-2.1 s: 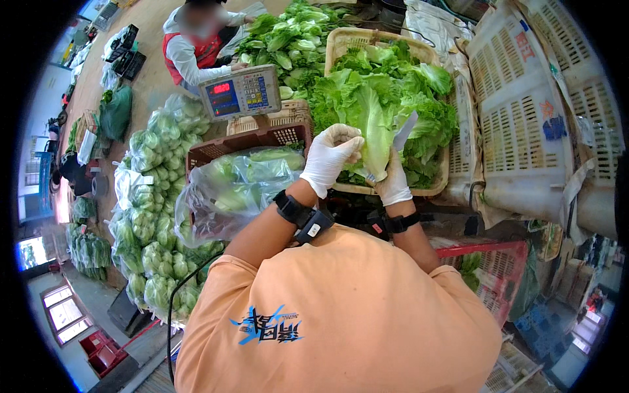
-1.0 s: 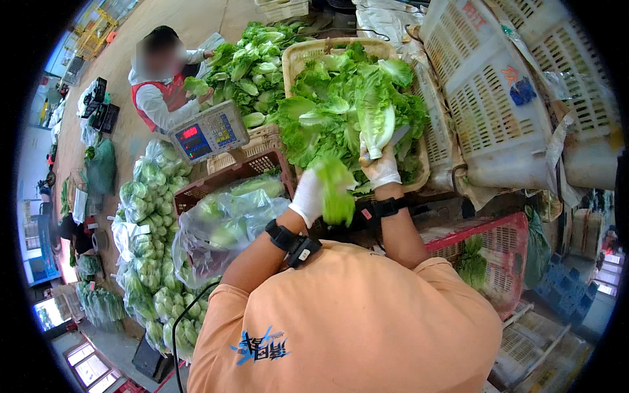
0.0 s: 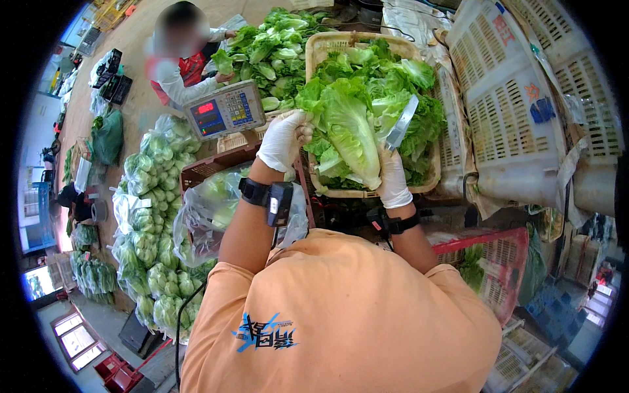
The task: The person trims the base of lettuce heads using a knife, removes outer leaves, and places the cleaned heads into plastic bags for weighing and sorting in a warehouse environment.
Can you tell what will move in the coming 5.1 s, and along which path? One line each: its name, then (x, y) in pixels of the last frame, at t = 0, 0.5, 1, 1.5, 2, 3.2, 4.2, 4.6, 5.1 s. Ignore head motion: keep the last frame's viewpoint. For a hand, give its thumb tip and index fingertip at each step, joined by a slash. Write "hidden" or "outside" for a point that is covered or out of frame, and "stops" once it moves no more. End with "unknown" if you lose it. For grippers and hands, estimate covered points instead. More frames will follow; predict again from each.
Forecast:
small kitchen knife: (397, 133) (407, 136) (402, 144) (404, 153) (379, 141) (409, 133) (404, 130) (425, 133) (399, 138)
smaller romaine lettuce head: (349, 133) (347, 135) (366, 129) (360, 133) (340, 129) (313, 125) (345, 114) (309, 104) (361, 102)
left hand: (307, 114)/(309, 116) (297, 113)/(291, 111) (358, 141)/(348, 130) (322, 115)/(306, 101) (320, 130)/(353, 129) (287, 117)/(315, 105) (326, 122)/(341, 115) (291, 115)/(310, 104) (323, 132)/(331, 120)
right hand: (376, 145)/(375, 144) (378, 153)/(384, 154) (380, 156)/(392, 158) (383, 165)/(394, 164) (356, 160)/(367, 152) (390, 141)/(385, 143) (373, 133)/(378, 143) (390, 135)/(392, 136) (378, 138)/(374, 137)

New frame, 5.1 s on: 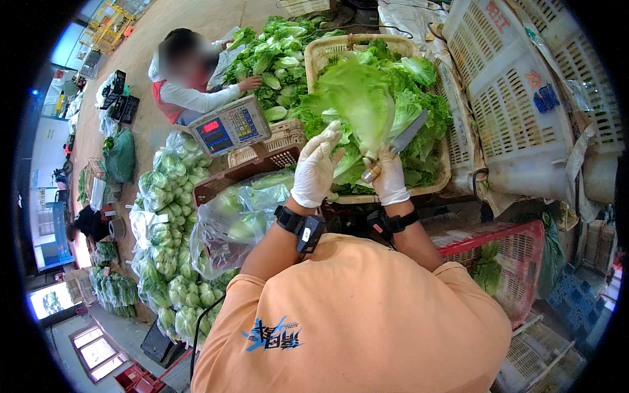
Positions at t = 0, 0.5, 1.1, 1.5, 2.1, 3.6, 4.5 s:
small kitchen knife: (403, 140) (402, 144) (430, 142) (423, 138) (385, 161) (323, 191) (357, 116)
smaller romaine lettuce head: (362, 108) (358, 123) (406, 121) (384, 130) (352, 167) (277, 186) (291, 234)
left hand: (324, 144)/(331, 130) (341, 141)/(341, 133) (369, 193)/(374, 185) (364, 164)/(361, 127) (371, 180)/(359, 155) (214, 198)/(238, 175) (256, 224)/(282, 211)
right hand: (381, 143)/(377, 142) (373, 156)/(373, 159) (409, 140)/(397, 137) (407, 151)/(403, 150) (388, 165)/(389, 156) (297, 213)/(300, 201) (357, 147)/(349, 139)

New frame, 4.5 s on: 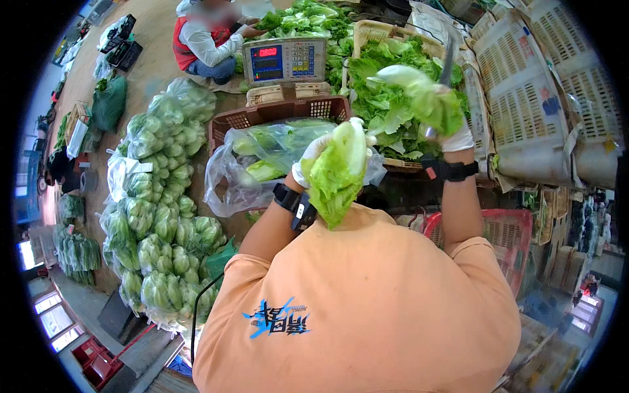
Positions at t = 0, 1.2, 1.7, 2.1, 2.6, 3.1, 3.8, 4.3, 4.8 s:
small kitchen knife: (446, 71) (436, 300) (461, 278) (462, 276) (455, 278) (484, 272) (475, 195) (455, 125) (434, 127)
smaller romaine lettuce head: (337, 172) (322, 161) (322, 161) (322, 161) (322, 161) hidden hidden hidden hidden
large romaine lettuce head: hidden (472, 262) (472, 262) (472, 262) (463, 261) (462, 265) (439, 211) (421, 148) (423, 151)
left hand: (336, 135)/(364, 129) (442, 224)/(441, 228) (429, 227)/(444, 209) (427, 224)/(441, 209) (427, 225)/(444, 210) (438, 233)/(452, 213) (452, 201)/(468, 182) (416, 128)/(415, 128) (427, 139)/(420, 131)
right hand: (442, 92)/(432, 87) (449, 288)/(446, 285) (453, 278)/(449, 279) (451, 281)/(450, 282) (449, 274)/(451, 278) (476, 274)/(473, 281) (478, 209)/(480, 192) (448, 124)/(448, 116) (449, 137)/(449, 125)

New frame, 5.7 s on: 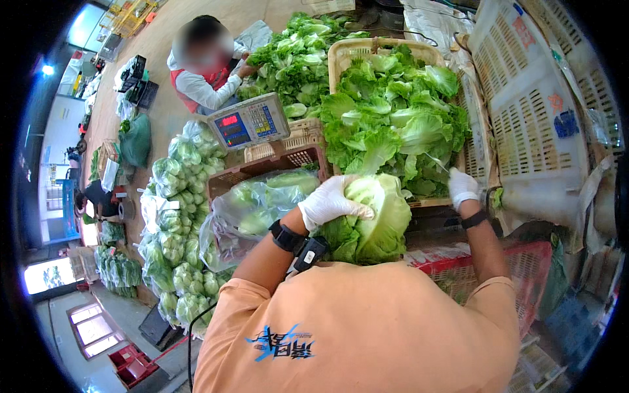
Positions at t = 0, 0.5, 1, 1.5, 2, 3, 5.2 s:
small kitchen knife: (442, 166) (392, 153) (416, 107) (417, 158) (409, 155) (397, 149) (381, 197)
large romaine lettuce head: (371, 216) (370, 212) (358, 208) (335, 146) (407, 127) (301, 125) (394, 133)
left hand: (372, 213)/(374, 191) (367, 190)/(374, 180) (356, 181)/(362, 177) (326, 151)/(311, 144) (366, 191)/(340, 130) (281, 148)/(315, 128) (363, 158)/(352, 134)
right hand: (451, 174)/(454, 176) (390, 175)/(383, 165) (407, 119)/(407, 107) (396, 174)/(387, 176) (419, 153)/(412, 135) (391, 150)/(375, 152) (409, 165)/(386, 152)

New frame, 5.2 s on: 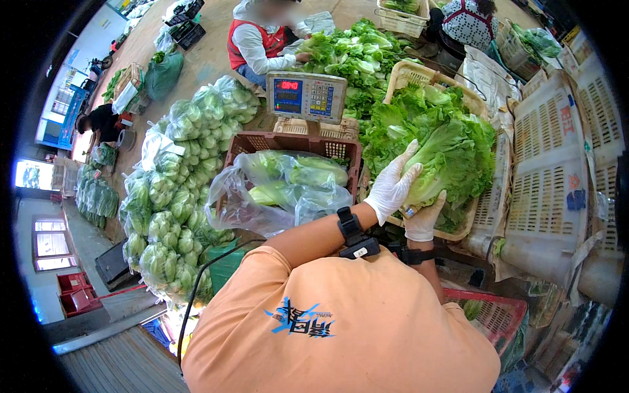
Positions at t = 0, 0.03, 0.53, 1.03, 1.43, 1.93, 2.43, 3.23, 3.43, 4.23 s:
small kitchen knife: (410, 211) (410, 211) (406, 201) (410, 200) (431, 204) (437, 165) (443, 195) (407, 171) (402, 176) (446, 197)
large romaine lettuce head: (444, 159) (444, 159) (435, 144) (440, 153) (419, 156) (410, 142) (380, 137) (373, 138) (369, 138) (362, 134)
left hand: (419, 168)/(414, 145) (419, 167)/(414, 144) (413, 154)/(408, 125) (376, 131)/(393, 133) (399, 150)/(417, 154) (401, 160)/(389, 139) (370, 145)/(384, 140) (361, 144)/(385, 145) (362, 149)/(382, 150) (348, 131)/(387, 129)
right hand: (446, 191)/(427, 173) (445, 191)/(427, 173) (437, 179)/(419, 166) (445, 178)/(426, 163) (444, 170)/(426, 174) (415, 176)/(423, 172) (429, 184)/(429, 182) (390, 185)/(409, 163) (381, 185)/(397, 166) (444, 187)/(437, 184)

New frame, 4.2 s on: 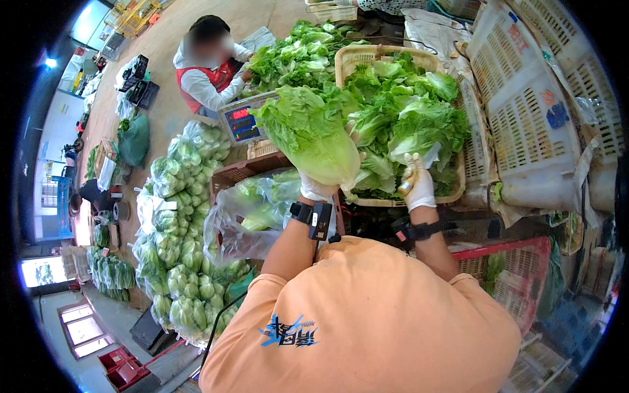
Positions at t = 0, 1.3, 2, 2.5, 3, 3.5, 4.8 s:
small kitchen knife: (425, 163) (391, 138) (426, 138) (403, 142) (413, 121) (410, 112) (396, 141)
large romaine lettuce head: (313, 136) (343, 134) (305, 124) (330, 122) (335, 125) (355, 138) (358, 137)
left hand: (298, 138)/(336, 121) (315, 151)/(340, 134) (301, 137)/(315, 128) (323, 136)/(336, 128) (325, 142)/(335, 132) (347, 150)/(351, 139) (345, 153)/(342, 139)
right hand: (418, 154)/(411, 153) (369, 160)/(370, 159) (406, 142)/(413, 144) (374, 147)/(378, 147) (387, 139)/(398, 123) (391, 122)/(389, 131) (377, 159)/(381, 148)

